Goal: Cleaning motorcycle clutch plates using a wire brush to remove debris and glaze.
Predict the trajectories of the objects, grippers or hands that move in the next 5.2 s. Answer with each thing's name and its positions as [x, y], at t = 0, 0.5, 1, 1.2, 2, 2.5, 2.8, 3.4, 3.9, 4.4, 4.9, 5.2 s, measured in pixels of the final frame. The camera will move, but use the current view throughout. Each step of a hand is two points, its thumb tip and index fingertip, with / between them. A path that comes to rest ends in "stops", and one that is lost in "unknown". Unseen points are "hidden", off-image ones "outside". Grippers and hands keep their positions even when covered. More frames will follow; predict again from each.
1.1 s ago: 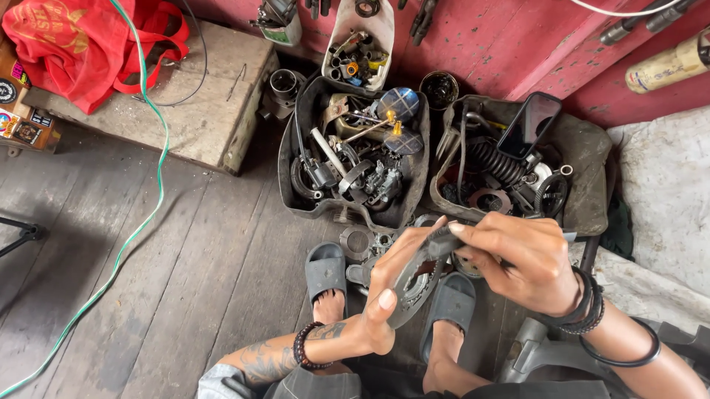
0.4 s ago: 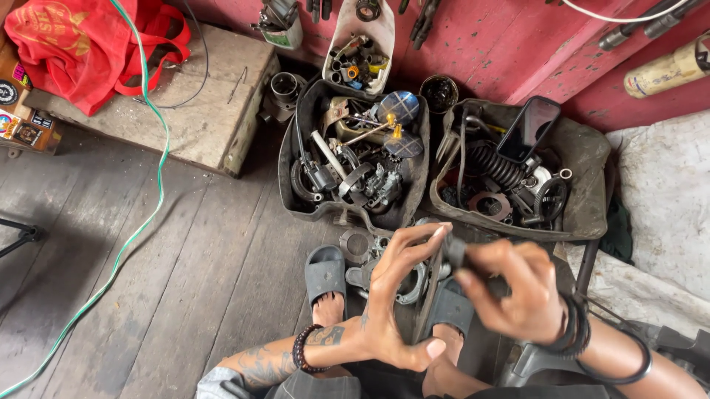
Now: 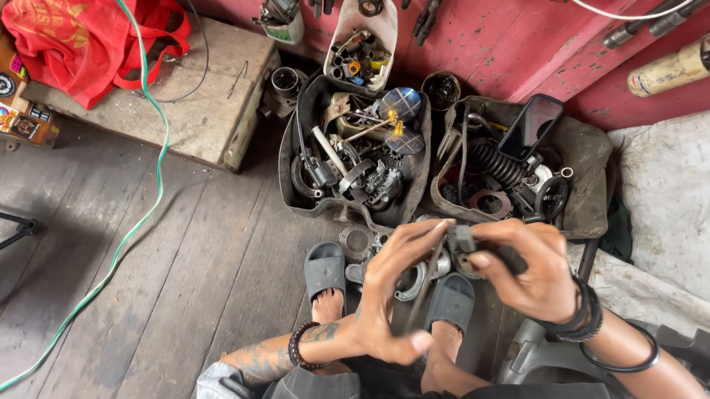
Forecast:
grey metal clutch plate: [427, 283] [423, 288] [425, 300] [425, 300] [419, 300] [412, 290] [401, 292] [397, 289] [383, 279] [391, 287] [403, 287] [404, 286]
dark-handled wire brush: [486, 246] [462, 269] [473, 259] [477, 266] [499, 231] [460, 245] [450, 254] [461, 249] [439, 282] [463, 272] [469, 260] [463, 257]
left hand: [432, 339]/[446, 226] [433, 351]/[458, 230] [428, 361]/[456, 238] [428, 363]/[459, 241] [415, 366]/[456, 248] [411, 353]/[436, 236] [392, 347]/[427, 236] [383, 349]/[429, 237] [364, 325]/[415, 229] [374, 335]/[428, 239] [389, 347]/[436, 242] [398, 340]/[437, 240]
right hand: [472, 257]/[475, 235] [436, 314]/[464, 253] [444, 299]/[492, 256] [447, 314]/[491, 260] [470, 262]/[519, 224] [465, 256]/[481, 230] [446, 268]/[457, 237] [453, 249]/[466, 225] [428, 274]/[432, 254] [446, 268]/[462, 247] [452, 251]/[467, 232] [450, 251]/[460, 231]

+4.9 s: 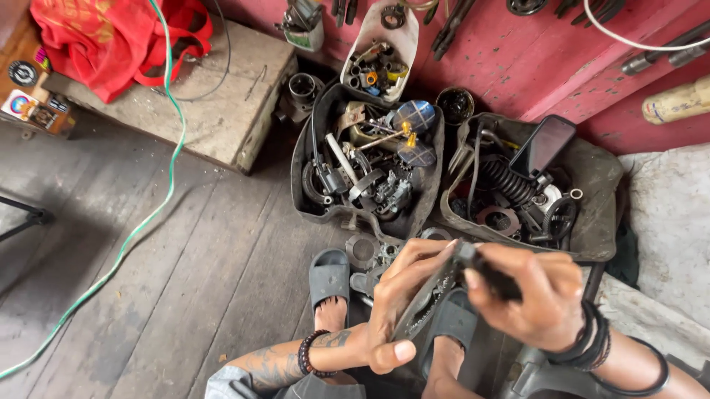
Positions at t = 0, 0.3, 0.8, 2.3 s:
grey metal clutch plate: [425, 296] [426, 295] [425, 299] [462, 283]
dark-handled wire brush: [488, 274] [482, 270] [456, 308] [470, 286]
left hand: [410, 355]/[458, 253] [420, 349]/[459, 252] [415, 344]/[457, 249] [449, 300]/[495, 257]
right hand: [471, 264]/[488, 246] [469, 264]/[481, 244] [449, 302]/[454, 286] [477, 293]/[474, 282]

